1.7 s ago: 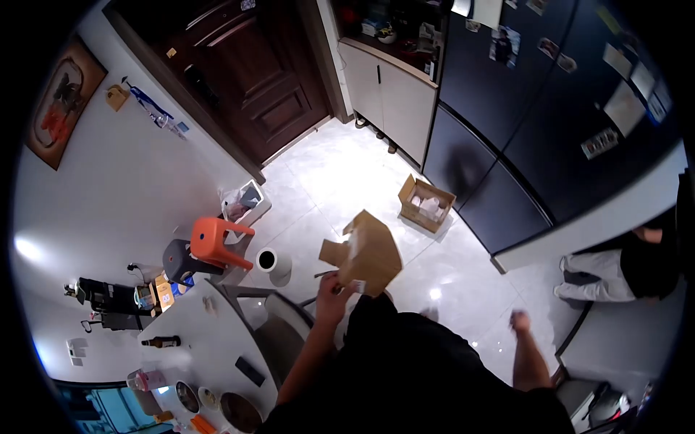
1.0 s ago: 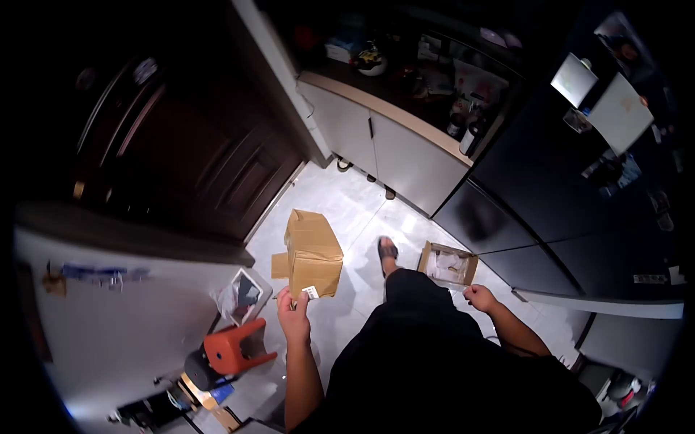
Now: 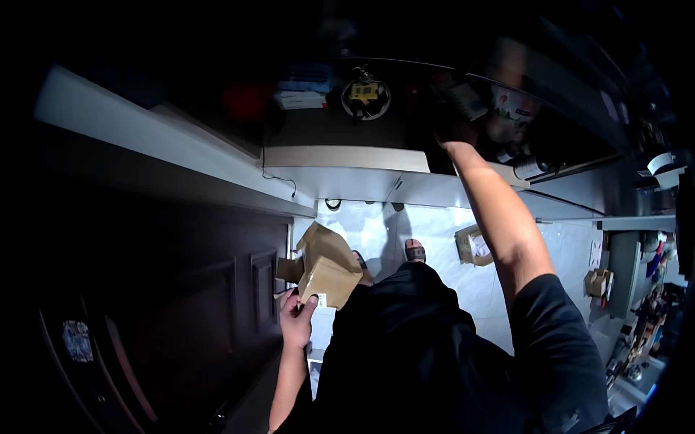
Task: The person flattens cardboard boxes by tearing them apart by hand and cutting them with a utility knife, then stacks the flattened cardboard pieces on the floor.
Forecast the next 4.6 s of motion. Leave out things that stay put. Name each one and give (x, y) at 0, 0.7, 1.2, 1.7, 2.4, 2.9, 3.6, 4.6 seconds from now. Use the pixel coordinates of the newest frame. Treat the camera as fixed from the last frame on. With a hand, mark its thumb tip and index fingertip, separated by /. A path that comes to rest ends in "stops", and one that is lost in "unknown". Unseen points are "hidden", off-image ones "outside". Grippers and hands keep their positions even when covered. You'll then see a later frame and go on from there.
torn brown cardboard box with shipping label: (325, 267) (515, 282) (585, 343) (611, 361) (616, 384) (607, 404) outside outside
black utility knife: hidden (546, 321) (562, 393) (611, 376) (616, 399) (604, 415) outside outside
left hand: (314, 299)/(310, 297) (475, 305)/(476, 292) (586, 329)/(578, 334) (621, 344)/(611, 349) (628, 373)/(620, 374) (618, 395)/(611, 398) outside outside
right hand: (435, 111)/(437, 100) (547, 335)/(542, 322) (554, 402)/(555, 397) (604, 384)/(611, 381) (610, 404)/(614, 403) (600, 418)/(603, 418) outside outside

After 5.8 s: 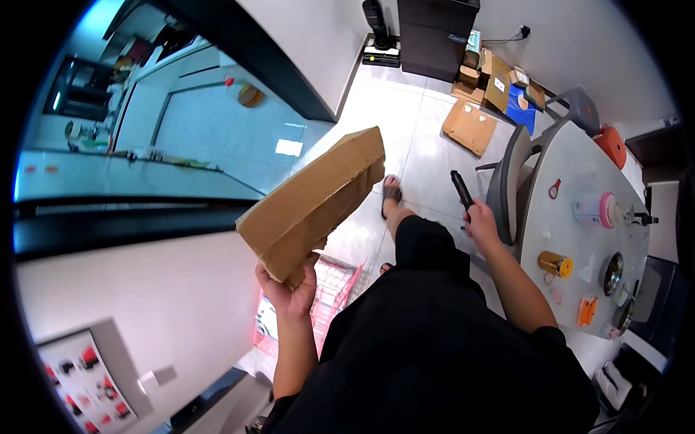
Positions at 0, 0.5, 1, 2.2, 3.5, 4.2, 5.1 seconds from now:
torn brown cardboard box with shipping label: (314, 203) (393, 69) (432, 99) (431, 111) (437, 111) (441, 105) (424, 111)
black utility knife: (463, 192) (445, 105) (467, 112) (448, 122) (453, 156) (450, 128) (447, 144)
left hand: (266, 255)/(284, 235) (356, 66)/(370, 72) (414, 80)/(419, 93) (435, 111)/(444, 106) (427, 107)/(441, 98) (434, 104)/(441, 99) (421, 107)/(431, 101)
right hand: (470, 208)/(462, 205) (445, 114)/(442, 116) (464, 116)/(459, 119) (450, 128)/(453, 125) (452, 160)/(455, 159) (457, 109)/(461, 100) (445, 149)/(449, 149)

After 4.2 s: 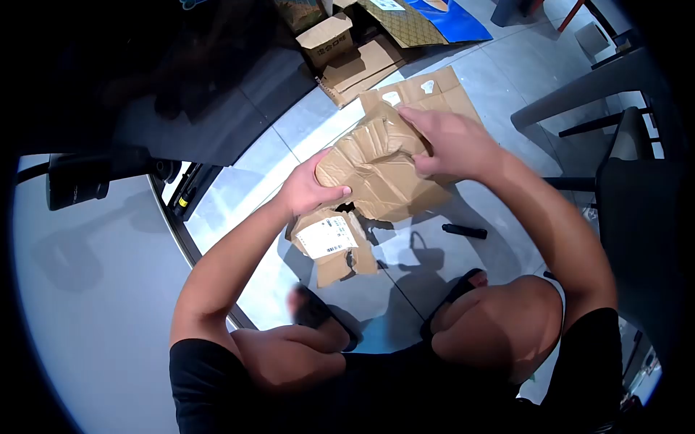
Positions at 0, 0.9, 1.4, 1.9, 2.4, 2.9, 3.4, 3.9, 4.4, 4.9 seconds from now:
torn brown cardboard box with shipping label: (369, 179) (344, 211) (345, 216) (347, 214) (348, 213) (347, 215) (347, 220) (350, 221) stops
black utility knife: (465, 231) (454, 227) (456, 224) (420, 199) (409, 194) (411, 192) (413, 211) (422, 211) (417, 215) (419, 221)
left hand: (351, 193)/(345, 153) (330, 216)/(330, 176) (354, 208)/(333, 174) (356, 208)/(334, 175) (356, 207)/(333, 174) (356, 207)/(334, 175) (344, 199)/(336, 175) (358, 200)/(333, 178) (360, 202)/(332, 182) (359, 199)/(332, 187)
right hand: (420, 151)/(400, 114) (451, 228)/(454, 216) (453, 231)/(456, 220) (424, 206)/(416, 202) (416, 206)/(410, 194) (419, 202)/(417, 189) (424, 219)/(415, 206) (431, 219)/(428, 203) (426, 222)/(423, 207) (432, 229)/(425, 214)

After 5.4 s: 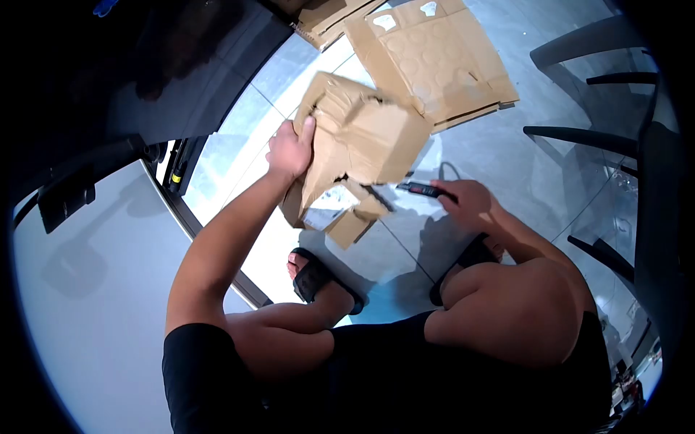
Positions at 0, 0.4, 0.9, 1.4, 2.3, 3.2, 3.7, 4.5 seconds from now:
torn brown cardboard box with shipping label: (353, 150) (340, 159) (396, 168) (405, 177) (375, 204) (333, 177) (308, 172) (311, 189)
black utility knife: (427, 191) (477, 175) hidden hidden (485, 201) (475, 172) (426, 126) (406, 139)
left hand: (311, 118)/(295, 130) (287, 136)/(300, 130) (336, 128)/(360, 136) (316, 110)/(323, 96) (335, 148)/(359, 112) (303, 130)/(329, 96) (293, 112)/(326, 85) (301, 117)/(341, 104)
right hand: (442, 199)/(433, 184) (488, 190)/(484, 169) (396, 129)/(422, 51) (424, 137)/(439, 55) (424, 164)/(389, 101) (474, 187)/(483, 179) (453, 137)/(439, 124) (437, 157)/(412, 124)

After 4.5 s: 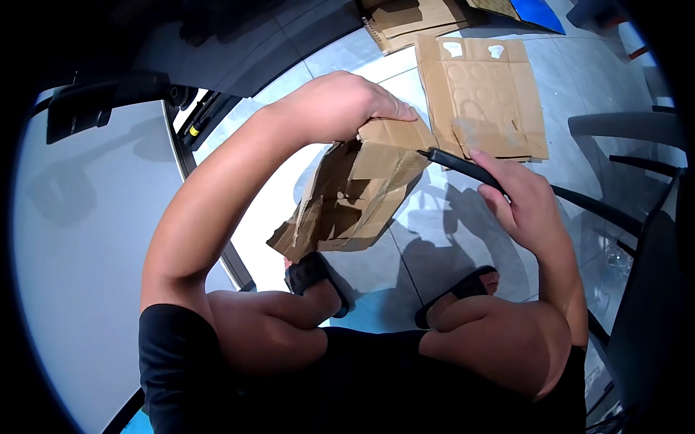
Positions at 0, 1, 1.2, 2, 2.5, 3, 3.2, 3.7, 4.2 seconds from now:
torn brown cardboard box with shipping label: (356, 184) (356, 182) (353, 176) (398, 178) (384, 159) (384, 133) (407, 82) (367, 159) (390, 213)
black utility knife: (464, 167) (474, 175) (488, 185) (494, 244) (494, 244) (494, 244) (494, 244) (487, 243) (483, 243)
left hand: (370, 111)/(412, 113) (365, 117)/(406, 113) (348, 108)/(382, 93) (355, 122)/(376, 92) (319, 77)/(324, 67) (295, 43)/(289, 6) (471, 235)/(477, 172) (409, 250)/(391, 222) (403, 205)/(400, 209)
right hand: (486, 192)/(476, 156) (496, 195)/(490, 164) (499, 201)/(500, 183) (471, 155)/(460, 146) (442, 212)/(445, 165) (460, 181)/(460, 157) (462, 170)/(466, 157) (444, 212)/(432, 179) (491, 243)/(488, 232)

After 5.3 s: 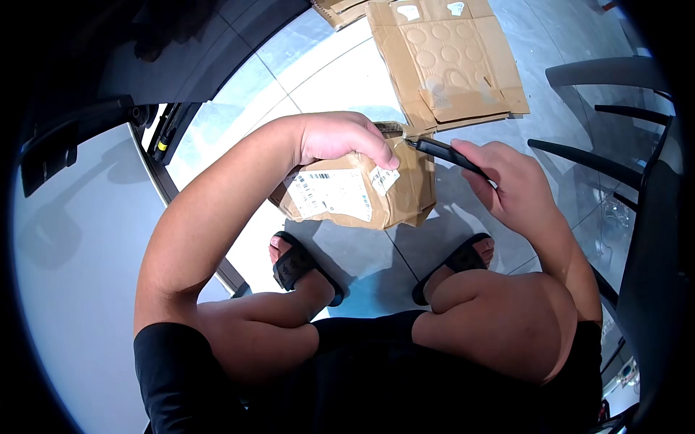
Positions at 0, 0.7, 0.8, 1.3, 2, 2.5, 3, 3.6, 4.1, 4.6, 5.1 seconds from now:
torn brown cardboard box with shipping label: (356, 184) (360, 185) (360, 190) (330, 116) (390, 82) (382, 115) (410, 91) (487, 122) (478, 138) (433, 69) (421, 87)
black utility knife: (451, 155) (466, 151) (484, 159) (485, 166) (485, 166) (485, 166) hidden hidden hidden hidden hidden
left hand: (396, 166)/(390, 173) (385, 191)/(376, 187) (375, 195)/(370, 188) (374, 205)/(371, 174) (396, 234)/(421, 210) (297, 78)/(289, 22) (312, 46)/(313, 33) (456, 212)/(486, 184) (436, 180)/(434, 100) (367, 191)/(389, 186) (379, 237)/(382, 235)
right hand: (472, 173)/(456, 142) (486, 170)/(473, 143) (488, 171)/(481, 146) (449, 183)/(454, 139) (501, 106)/(494, 101) (494, 107)/(487, 99) (437, 142)/(431, 115) (443, 54)/(398, 46) (485, 78)/(433, 63) (470, 122)/(459, 105) (468, 139)/(452, 109)

